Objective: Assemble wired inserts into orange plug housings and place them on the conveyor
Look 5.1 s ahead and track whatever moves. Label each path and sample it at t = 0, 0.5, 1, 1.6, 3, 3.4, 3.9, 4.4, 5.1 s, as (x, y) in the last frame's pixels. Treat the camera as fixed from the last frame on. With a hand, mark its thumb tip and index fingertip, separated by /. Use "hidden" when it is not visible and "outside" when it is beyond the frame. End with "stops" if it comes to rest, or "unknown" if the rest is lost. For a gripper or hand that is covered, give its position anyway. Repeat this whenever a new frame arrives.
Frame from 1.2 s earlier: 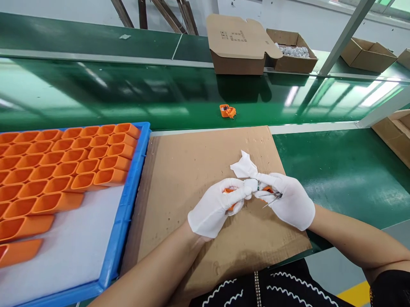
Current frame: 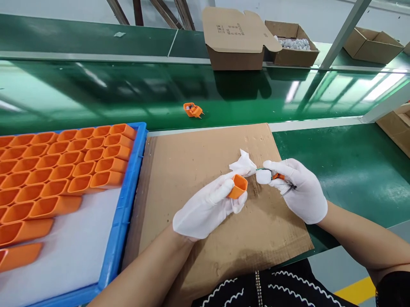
orange plug housing: (238, 187) (241, 191) (243, 193) (245, 194) (247, 192) (241, 190) (238, 189) (242, 193) (245, 195)
wired insert with orange plug cap: (269, 177) (258, 193) (255, 194) (255, 195) (256, 193) (260, 192) (255, 208) (255, 197) (258, 198)
metal tweezers: (288, 188) (273, 215) (266, 218) (260, 220) (262, 216) (273, 219) (269, 241) (268, 225) (254, 228)
left hand: (238, 177)/(252, 181) (245, 176)/(250, 190) (245, 181)/(252, 184) (249, 182)/(253, 184) (251, 177)/(248, 199) (237, 175)/(251, 183) (233, 174)/(246, 181) (242, 176)/(252, 185) (249, 178)/(251, 195)
right hand: (274, 178)/(261, 166) (272, 188)/(251, 182) (275, 190)/(253, 184) (270, 187)/(258, 189) (273, 188)/(256, 183) (288, 192)/(257, 180) (281, 197)/(253, 196) (282, 196)/(252, 184) (266, 201)/(251, 190)

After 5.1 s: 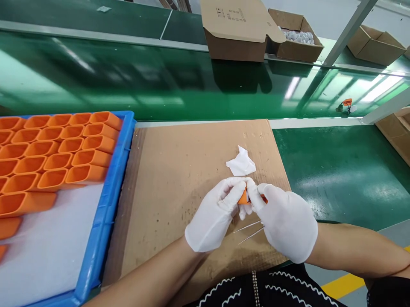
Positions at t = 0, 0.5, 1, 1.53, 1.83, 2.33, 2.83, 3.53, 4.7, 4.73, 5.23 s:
orange plug housing: (243, 196) (240, 192) (241, 186) (250, 189) (250, 193) (247, 193) stops
wired insert with orange plug cap: (256, 198) (246, 191) (251, 183) (257, 204) (256, 196) (255, 184) stops
metal tweezers: (252, 230) (263, 234) (277, 204) (272, 179) (272, 203) (328, 178) (287, 185) (290, 194) (286, 197) (285, 197) (287, 200)
left hand: (249, 179)/(249, 196) (240, 178)/(251, 184) (241, 176)/(254, 178) (246, 183)/(250, 185) (253, 200)/(254, 180) (247, 198)/(252, 181) (243, 196)/(246, 183) (243, 198)/(248, 186) stops
right hand: (265, 202)/(249, 190) (254, 200)/(246, 187) (250, 184)/(251, 191) (246, 188)/(252, 193) (259, 185)/(254, 189) (309, 184)/(289, 201) (257, 191)/(257, 190) (256, 199)/(255, 200) (257, 197)/(253, 199) (257, 197)/(253, 200) (257, 200)/(254, 205)

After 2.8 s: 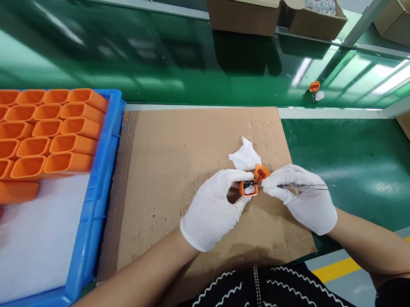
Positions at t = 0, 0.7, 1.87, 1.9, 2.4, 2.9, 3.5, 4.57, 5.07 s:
orange plug housing: (249, 188) (249, 190) (249, 190) (249, 190) (250, 190) (250, 189) (236, 179) hidden hidden
metal tweezers: (300, 187) (304, 198) (299, 202) (299, 202) (300, 205) (294, 212) (322, 188) hidden (258, 77)
orange plug housing: (67, 164) (67, 164) (67, 164) (67, 164) (67, 164) (67, 164) (67, 164) (67, 164) (171, 174)
left hand: (247, 193)/(251, 178) (247, 195)/(253, 182) (248, 195)/(254, 183) (248, 195)/(253, 183) (247, 195)/(253, 183) (247, 196)/(253, 183) (235, 161)/(247, 166) (146, 187)/(136, 149) (32, 171)/(52, 190)
right hand: (264, 191)/(265, 190) (264, 200)/(263, 202) (265, 198)/(261, 202) (265, 199)/(260, 203) (264, 201)/(261, 207) (271, 199)/(262, 206) (294, 178)/(291, 177) unknown

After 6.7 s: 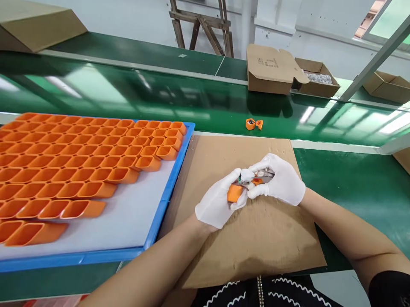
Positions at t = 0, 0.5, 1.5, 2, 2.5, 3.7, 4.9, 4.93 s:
metal tweezers: (264, 176) (259, 178) (256, 188) (260, 181) (264, 176) (286, 208) (271, 216) (271, 216)
orange plug housing: (234, 194) (234, 197) (233, 201) (233, 198) (236, 199) (254, 190) (257, 196) (257, 196)
wired insert with orange plug cap: (252, 178) (250, 179) (249, 184) (249, 182) (253, 182) (274, 193) (267, 197) (267, 197)
left hand: (243, 167)/(246, 185) (238, 168)/(241, 194) (242, 171)/(239, 197) (246, 169)/(244, 188) (241, 169)/(249, 199) (257, 199)/(262, 178) (261, 206)/(266, 186) (261, 205)/(266, 185)
right hand: (242, 194)/(247, 178) (244, 187)/(243, 184) (241, 196)/(236, 186) (251, 184)/(246, 190) (250, 190)/(248, 189) (280, 191)/(265, 185) (281, 191)/(267, 191) (280, 191)/(267, 190)

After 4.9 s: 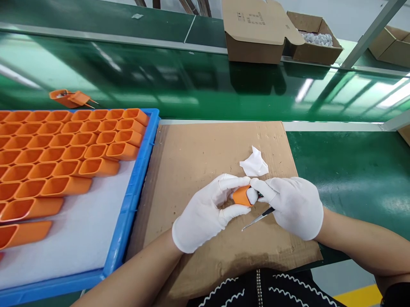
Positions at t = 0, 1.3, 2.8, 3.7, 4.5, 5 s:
metal tweezers: (259, 218) (277, 203) (253, 221) (277, 190) (264, 189) (273, 194)
orange plug housing: (242, 197) (236, 189) (245, 195) (248, 210) (244, 213) (245, 196)
wired insert with orange plug cap: (254, 196) (265, 184) (254, 194) (262, 212) (258, 199) (256, 192)
left hand: (247, 207)/(251, 183) (249, 199)/(247, 168) (251, 202)/(251, 183) (253, 216)/(262, 196) (268, 221)/(258, 194) (250, 196)/(256, 182)
right hand: (270, 187)/(255, 187) (273, 183)/(261, 178) (270, 194)/(254, 182) (246, 217)/(255, 217) (240, 215)/(243, 215) (254, 189)/(249, 186)

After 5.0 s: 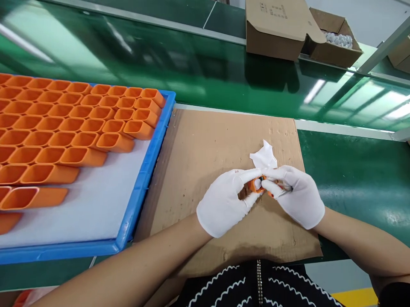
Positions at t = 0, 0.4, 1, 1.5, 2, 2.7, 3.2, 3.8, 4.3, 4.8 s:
metal tweezers: (282, 188) (332, 177) (294, 190) (298, 181) (304, 208) (297, 206) (297, 210) (302, 217) (303, 216) (301, 226)
orange plug housing: (254, 187) (249, 184) (244, 189) (243, 186) (244, 181) (247, 188) (248, 190) stops
wired insert with orange plug cap: (265, 184) (259, 173) (255, 177) (255, 175) (251, 168) (257, 178) (259, 180) (259, 180) stops
left hand: (258, 188)/(266, 174) (264, 196)/(247, 173) (253, 190)/(249, 182) (254, 189)/(246, 178) (261, 187)/(247, 172) (262, 190)/(252, 179) (256, 194)/(253, 182) (257, 195)/(253, 183) (256, 194)/(253, 183) (250, 196)/(254, 185)
right hand: (264, 181)/(259, 178) (336, 174)/(286, 180) (260, 195)/(262, 190) (266, 182)/(270, 179) (270, 201)/(263, 185) (265, 198)/(255, 200) (266, 200)/(253, 204) (273, 201)/(253, 202) (271, 199)/(253, 202) (269, 206)/(245, 208)

